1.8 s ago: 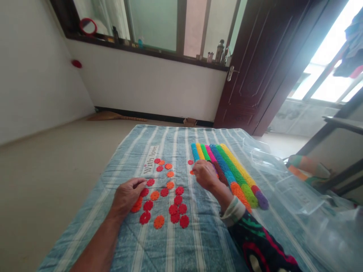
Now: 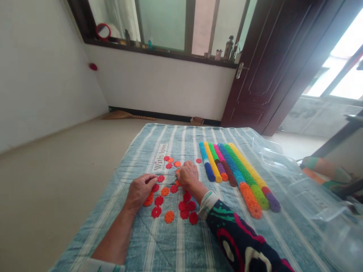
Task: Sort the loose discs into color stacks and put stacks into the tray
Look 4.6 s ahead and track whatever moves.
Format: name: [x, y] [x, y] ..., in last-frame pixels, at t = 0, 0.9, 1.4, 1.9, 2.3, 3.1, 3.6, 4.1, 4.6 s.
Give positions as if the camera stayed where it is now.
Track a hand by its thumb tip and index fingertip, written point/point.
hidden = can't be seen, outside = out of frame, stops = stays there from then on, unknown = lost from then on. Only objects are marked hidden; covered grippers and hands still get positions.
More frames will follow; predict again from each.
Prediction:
small orange disc: [178, 173] [227, 176] stops
right hand: [177, 172]/[180, 174] [229, 175]/[227, 181] [226, 177]/[224, 180] [203, 205]/[204, 213] [203, 201]/[205, 210] [216, 188]/[214, 196] [217, 185]/[213, 177] [216, 186]/[213, 177] [210, 194]/[206, 193]

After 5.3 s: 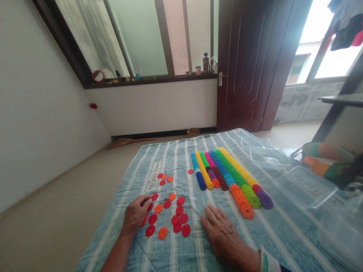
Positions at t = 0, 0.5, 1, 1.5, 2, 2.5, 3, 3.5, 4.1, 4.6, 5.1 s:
orange gear-edged disc: [145, 219] [145, 219] [145, 219] [146, 222] [143, 222] [144, 223] [143, 222] [173, 205] [218, 182] stops
left hand: [152, 199]/[153, 199] [153, 202]/[155, 202] [151, 206]/[152, 209] [147, 226]/[148, 224] [145, 223]/[144, 222] [144, 224]/[143, 223] [144, 223]/[143, 223] [172, 205]/[171, 208] [215, 184]/[218, 186] [215, 181]/[219, 182] [216, 183]/[220, 187]

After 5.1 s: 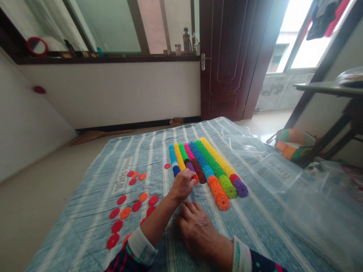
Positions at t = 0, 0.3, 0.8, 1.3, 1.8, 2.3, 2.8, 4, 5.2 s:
orange gear-edged disc: [125, 213] [125, 213] [125, 213] [125, 213] [125, 213] [125, 213] [125, 213] [127, 217] [178, 185]
left hand: [193, 179]/[196, 183] [190, 183]/[192, 179] [193, 181]/[194, 176] [184, 185]/[187, 177] [187, 183]/[191, 177] [187, 184]/[191, 181] [197, 185]/[197, 185] [124, 222]/[128, 220] [177, 186]/[179, 191]

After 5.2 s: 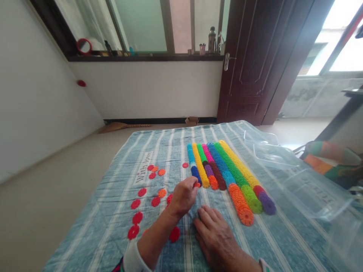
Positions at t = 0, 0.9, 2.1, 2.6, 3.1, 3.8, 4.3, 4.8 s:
orange gear-edged disc: [197, 185] [201, 193] [203, 192] [214, 182] [216, 183] [215, 184] [214, 186] [214, 186]
left hand: [196, 186]/[197, 191] [200, 193]/[201, 199] [200, 192]/[205, 194] [214, 185]/[217, 190] [214, 184]/[216, 187] [212, 182]/[213, 185] [162, 181]/[164, 185] [150, 183]/[152, 186]

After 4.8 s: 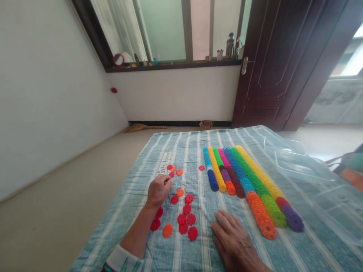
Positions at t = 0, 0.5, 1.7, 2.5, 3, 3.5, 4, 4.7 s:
left hand: [170, 180]/[171, 182] [171, 181]/[172, 184] [173, 182]/[173, 183] [172, 182]/[172, 183] [170, 178]/[172, 181] [182, 173]/[181, 173] [181, 180]/[180, 179] [179, 174]/[180, 174]

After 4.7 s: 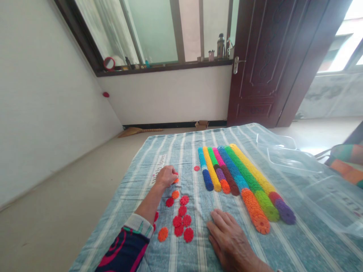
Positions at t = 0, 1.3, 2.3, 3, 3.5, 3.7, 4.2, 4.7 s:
small red disc: [197, 168] [197, 168] [191, 175] stops
small red notched disc: hidden hidden [190, 167] [189, 179] [191, 188] [192, 189] [191, 190] [190, 183]
left hand: [174, 177]/[175, 177] [197, 168]/[195, 169] [189, 166]/[187, 168] [188, 177]/[187, 180] [190, 188]/[189, 192] [191, 189]/[189, 193] [190, 190]/[189, 193] [187, 182]/[188, 184]

